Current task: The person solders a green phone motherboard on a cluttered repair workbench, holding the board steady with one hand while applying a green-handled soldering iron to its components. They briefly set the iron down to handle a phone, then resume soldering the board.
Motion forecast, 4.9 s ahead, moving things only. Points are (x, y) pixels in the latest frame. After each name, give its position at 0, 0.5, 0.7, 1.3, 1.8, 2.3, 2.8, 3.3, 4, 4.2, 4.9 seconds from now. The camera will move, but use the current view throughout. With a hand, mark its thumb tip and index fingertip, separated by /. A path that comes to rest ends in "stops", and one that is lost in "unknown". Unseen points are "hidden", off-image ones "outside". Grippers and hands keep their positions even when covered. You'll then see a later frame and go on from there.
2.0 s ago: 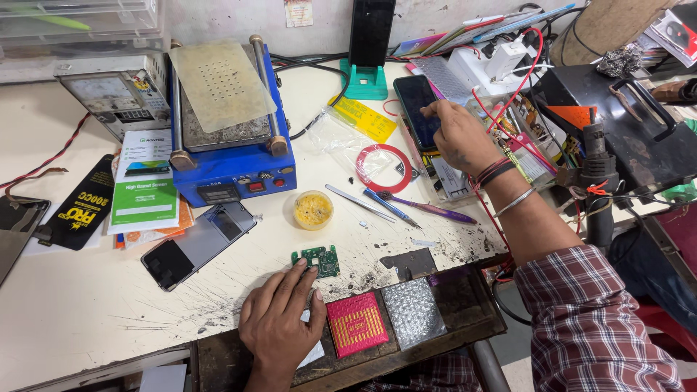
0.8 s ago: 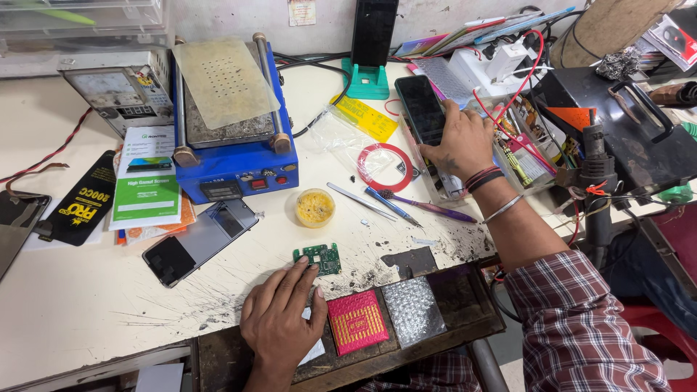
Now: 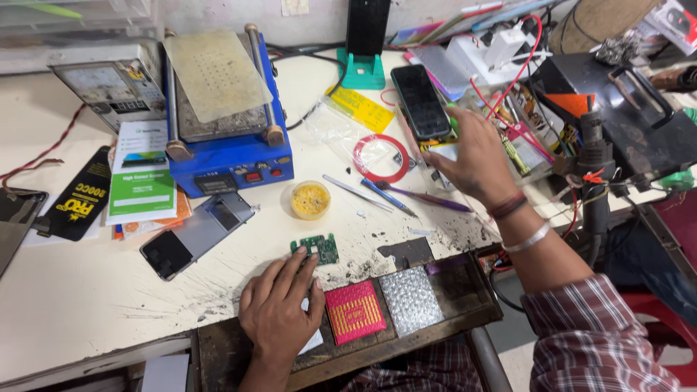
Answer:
green-handled soldering iron: hidden outside outside outside outside (464, 268) (414, 246) (435, 241) (430, 252) (427, 252) (422, 250)
small green circuit board: (314, 250) (314, 250) (314, 250) (314, 250) (314, 250) (314, 250) (314, 250) (330, 254) stops
left hand: (314, 277)/(312, 257) (322, 283)/(319, 262) (308, 289)/(306, 269) (295, 280)/(294, 264) (298, 279)/(298, 259) (302, 279)/(302, 259) (305, 280)/(295, 233) (326, 275)/(316, 233) (326, 277)/(319, 241) stops
right hand: (427, 157)/(450, 108) (635, 194)/(634, 197) outside outside outside (473, 275)/(464, 263) (411, 250)/(405, 235) (427, 242)/(426, 235) (426, 245)/(429, 247) (422, 245)/(425, 246) (415, 246)/(417, 247)

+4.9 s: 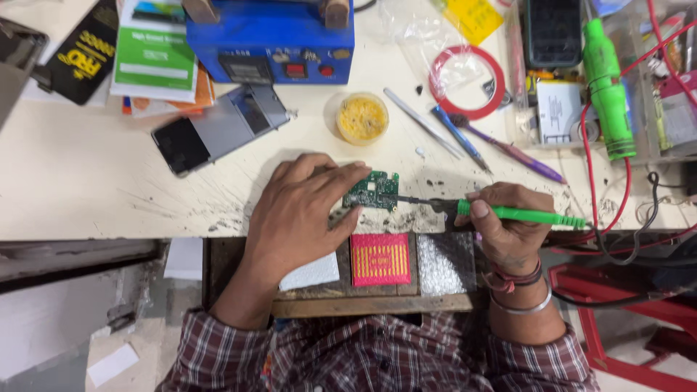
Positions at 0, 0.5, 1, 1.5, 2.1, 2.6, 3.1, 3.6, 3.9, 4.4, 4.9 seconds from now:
green-handled soldering iron: (488, 210) (492, 210) (494, 202) (492, 200) (488, 200) (488, 201) (489, 201) (488, 201) (487, 202) (487, 202) (489, 196)
right hand: (477, 202)/(478, 202) (483, 201)/(483, 201) (484, 191)/(486, 197) (478, 191)/(481, 197) (476, 189)/(478, 194) (478, 190)/(478, 193) (479, 189)/(480, 194) (479, 190)/(480, 195) (478, 191)/(478, 195) (478, 191)/(480, 196) (481, 185)/(482, 192)

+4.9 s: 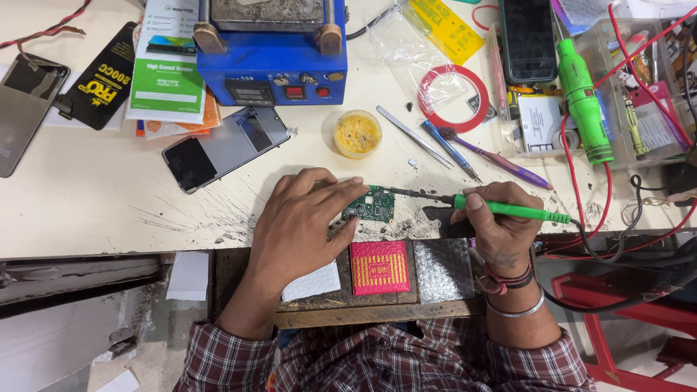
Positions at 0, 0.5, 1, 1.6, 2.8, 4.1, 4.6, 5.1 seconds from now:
green-handled soldering iron: (480, 205) (478, 205) (462, 204) (460, 191) (442, 203) (475, 201) stops
small green circuit board: (369, 204) (369, 202) (365, 203) (356, 198) (333, 200) (363, 200) stops
left hand: (355, 222)/(361, 189) (356, 221)/(362, 188) (348, 224)/(358, 187) (336, 217)/(352, 176) (324, 216)/(322, 185) (355, 214)/(354, 183) (354, 214)/(353, 182) unknown
right hand: (472, 195)/(473, 202) (470, 195)/(471, 200) (455, 197)/(451, 200) (452, 188)/(447, 189) (437, 206)/(433, 196) (466, 194)/(462, 195) unknown

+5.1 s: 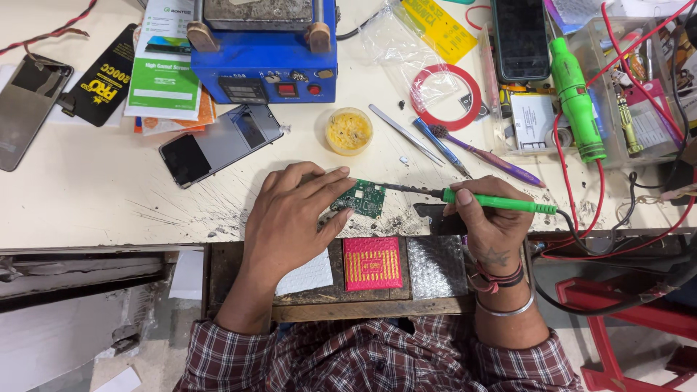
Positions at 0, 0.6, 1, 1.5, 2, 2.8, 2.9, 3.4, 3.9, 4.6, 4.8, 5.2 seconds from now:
green-handled soldering iron: (469, 198) (467, 199) (465, 197) (454, 195) (448, 192) (464, 206) (465, 209) (461, 217) stops
right hand: (460, 191)/(456, 191) (458, 190)/(454, 190) (456, 191)/(452, 189) (446, 189)/(440, 188) (444, 189)/(438, 185) (454, 205)/(450, 199) (455, 206)/(452, 200) (449, 214)/(447, 208) (449, 212)/(446, 207) stops

